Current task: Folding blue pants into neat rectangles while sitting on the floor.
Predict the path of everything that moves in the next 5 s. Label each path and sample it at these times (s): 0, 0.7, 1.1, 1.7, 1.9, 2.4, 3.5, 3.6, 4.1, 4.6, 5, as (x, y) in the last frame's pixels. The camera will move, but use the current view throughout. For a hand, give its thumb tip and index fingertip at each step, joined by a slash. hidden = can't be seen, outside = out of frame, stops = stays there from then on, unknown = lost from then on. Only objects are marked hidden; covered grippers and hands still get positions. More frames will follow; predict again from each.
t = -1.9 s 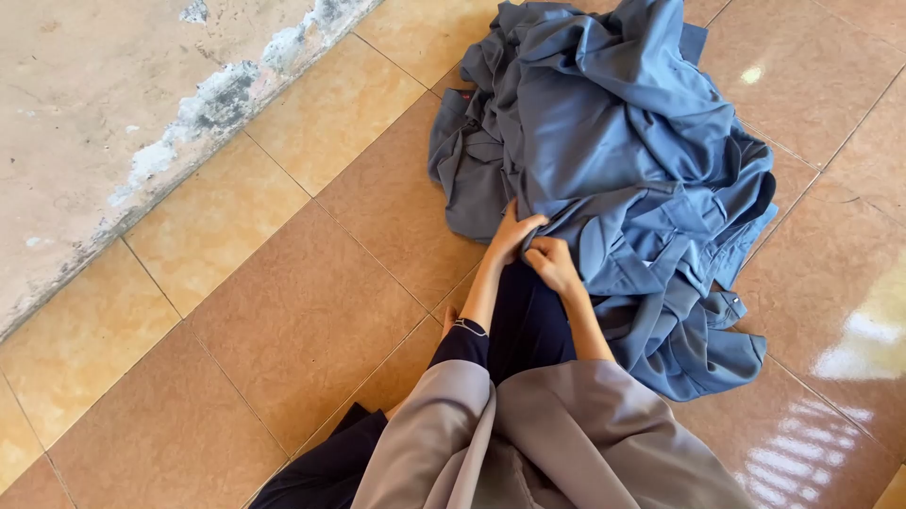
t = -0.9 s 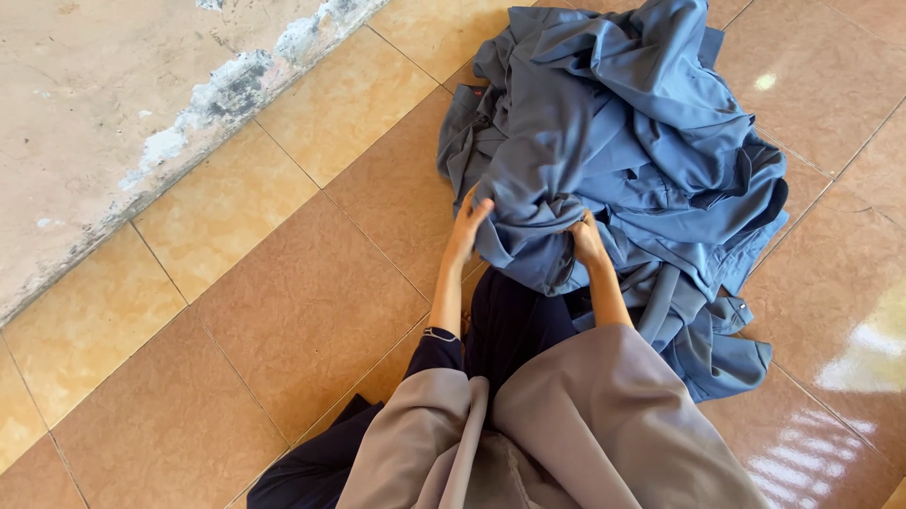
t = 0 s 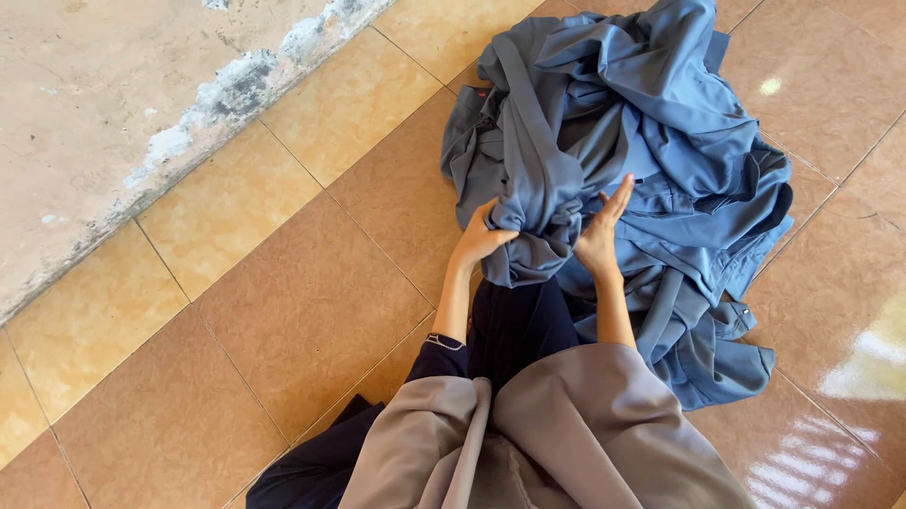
blue pants: (538, 212) (532, 264) (544, 277) (506, 222) (453, 229) (330, 293) (341, 309) (340, 307) (341, 311) stops
left hand: (516, 240)/(518, 216) (497, 182)/(505, 185) (503, 234)/(506, 230) (448, 229)/(444, 208) (394, 248)/(386, 228) (294, 319)/(270, 317) (323, 362)/(333, 356) (321, 356)/(323, 350) (428, 346)/(409, 324) (371, 304)/(347, 304) (377, 303)/(366, 309)
right hand: (554, 218)/(631, 173) (567, 230)/(569, 224) (622, 290)/(624, 281) (558, 247)/(552, 232) (476, 222)/(467, 209) (374, 252)/(358, 242) (418, 276)/(434, 259) (420, 278)/(442, 256) (436, 258)/(435, 265) (425, 274)/(424, 281) (422, 283)/(427, 284)

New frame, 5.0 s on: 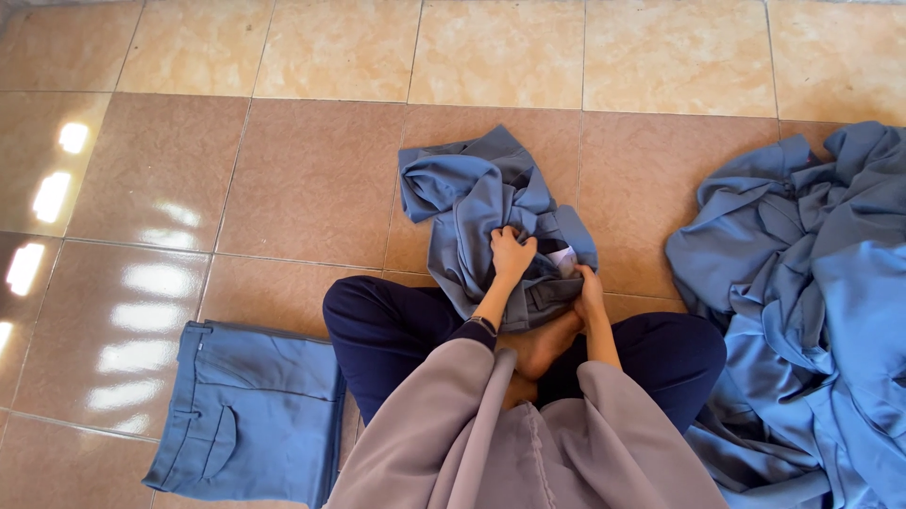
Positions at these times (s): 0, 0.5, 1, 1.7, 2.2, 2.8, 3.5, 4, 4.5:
blue pants: (491, 222) (495, 236) (492, 227) (477, 213) (469, 208) (457, 224) stops
left hand: (532, 242)/(518, 238) (437, 232)/(429, 212) (409, 225)/(416, 231) (477, 249)/(474, 201) (459, 238)/(483, 247) (395, 216)/(411, 256) (392, 238)/(408, 274) (351, 220)/(374, 256) (362, 220)/(386, 256)
right hand: (573, 261)/(574, 265) (611, 262)/(620, 247) (663, 271)/(616, 246) (497, 226)/(496, 207) (508, 262)/(488, 213) (502, 281)/(503, 217) (521, 221)/(500, 203) (543, 237)/(545, 235) (520, 291)/(524, 266)

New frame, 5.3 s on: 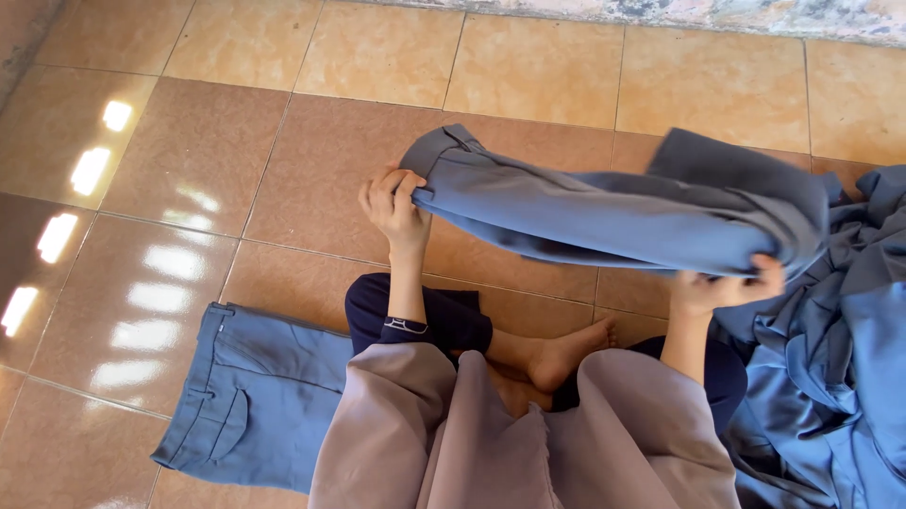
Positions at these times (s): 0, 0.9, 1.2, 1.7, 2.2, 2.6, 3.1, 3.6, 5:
blue pants: (616, 215) (603, 235) (591, 238) (524, 200) (485, 173) (465, 214) (461, 221) (474, 226) (534, 226)
left hand: (405, 178)/(419, 179) (514, 296)/(513, 276) (486, 246)/(494, 225) (481, 177)/(503, 162) (381, 148)/(396, 121) (378, 143)/(398, 114) (340, 145)/(347, 112) (357, 158)/(364, 130) (475, 276)/(458, 228)
right hand: (710, 257)/(724, 270) (583, 271)/(586, 273) (567, 277)/(574, 271) (544, 284)/(554, 281) (690, 244)/(696, 239) (577, 309)/(590, 289) (618, 277)/(615, 268) (630, 301)/(634, 298) (643, 300)/(645, 289)

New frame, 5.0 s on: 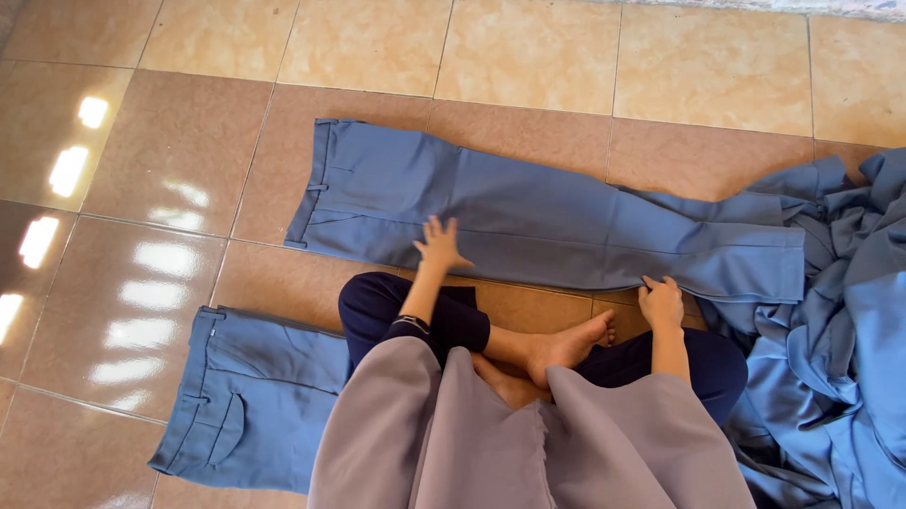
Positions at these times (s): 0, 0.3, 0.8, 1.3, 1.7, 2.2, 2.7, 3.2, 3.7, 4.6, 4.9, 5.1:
blue pants: (531, 215) (531, 213) (452, 198) (449, 197) (452, 199) (449, 196) (440, 193) (449, 196) stops
left hand: (471, 268)/(452, 220) (487, 262)/(474, 228) (408, 237)/(377, 214) (464, 255)/(445, 220) (467, 257)/(446, 222) (468, 256)/(446, 224) (467, 257)/(447, 223) (468, 254)/(447, 222) (454, 249)/(436, 220) (429, 234)/(408, 232) (439, 243)/(416, 222) (445, 244)/(420, 223)
right hand: (643, 288)/(644, 276) (637, 290)/(647, 271) (633, 282)/(644, 269) (656, 268)/(684, 259) (671, 260)/(685, 267) (542, 235)/(544, 216) (532, 211)/(517, 194) (672, 260)/(685, 260) (665, 268)/(677, 267) (668, 276)/(680, 271) (665, 273)/(672, 271) (667, 260)/(673, 267)

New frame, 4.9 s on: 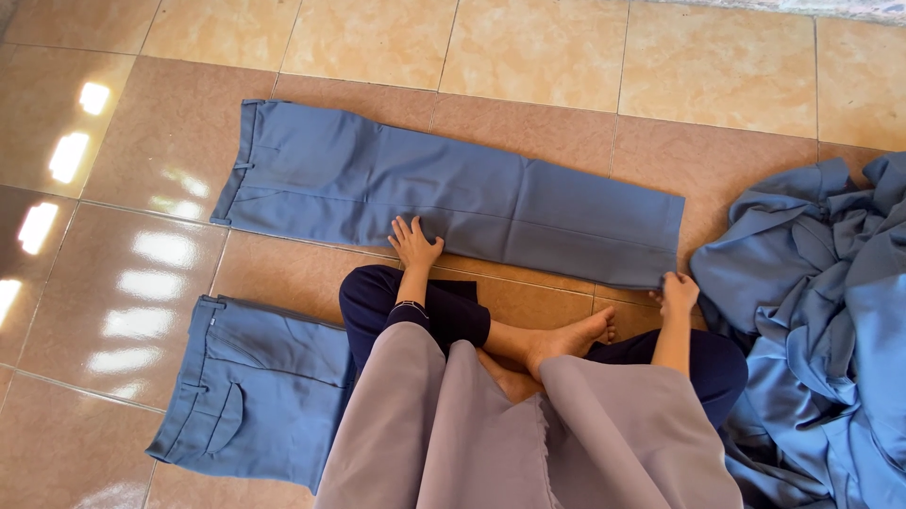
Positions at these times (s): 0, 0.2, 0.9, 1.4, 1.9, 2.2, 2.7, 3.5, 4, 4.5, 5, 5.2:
blue pants: (446, 194) (447, 194) (470, 204) (452, 202) (435, 201) (422, 198) (410, 195) (498, 209) (568, 226) (545, 224) (524, 222) (521, 219)
left hand: (438, 239)/(416, 217) (445, 240)/(420, 218) (455, 247)/(430, 221) (544, 245)/(537, 253) (502, 234)/(496, 233) (446, 219)/(440, 217) (406, 230)/(403, 227) (444, 234)/(423, 211) (461, 241)/(439, 216) (463, 241)/(439, 215) (475, 235)/(472, 230) (518, 231)/(517, 238)
right hand: (663, 273)/(670, 271) (666, 260)/(672, 267) (623, 261)/(628, 253) (563, 266)/(567, 264) (572, 264)/(595, 248) (562, 265)/(577, 248) (546, 268)/(556, 262) (659, 255)/(673, 258) (715, 268)/(731, 266) (630, 253)/(633, 245) (540, 253)/(543, 234) (530, 256)/(533, 236)

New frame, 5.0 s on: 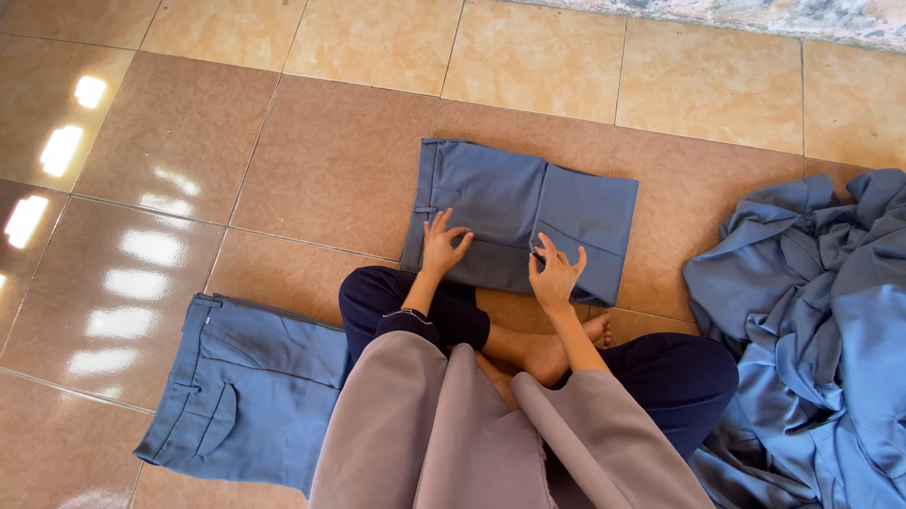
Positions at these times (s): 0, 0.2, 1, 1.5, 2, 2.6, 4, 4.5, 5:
blue pants: (521, 222) (517, 219) (484, 217) (481, 215) (520, 210) (534, 217) stops
left hand: (472, 234)/(469, 230) (514, 232)/(512, 239) (407, 224)/(400, 218) (508, 295)/(503, 271) (478, 250)/(493, 249) (474, 258)/(455, 247) (478, 258)/(466, 259) (479, 248)/(457, 234) (522, 301)/(519, 248)
right hand: (535, 253)/(539, 234) (526, 255)/(529, 236) (557, 271)/(563, 253) (549, 284)/(532, 264) (500, 287)/(512, 287) (565, 274)/(594, 264) (577, 264)/(591, 267) (591, 263)/(615, 272) (569, 260)/(591, 244)

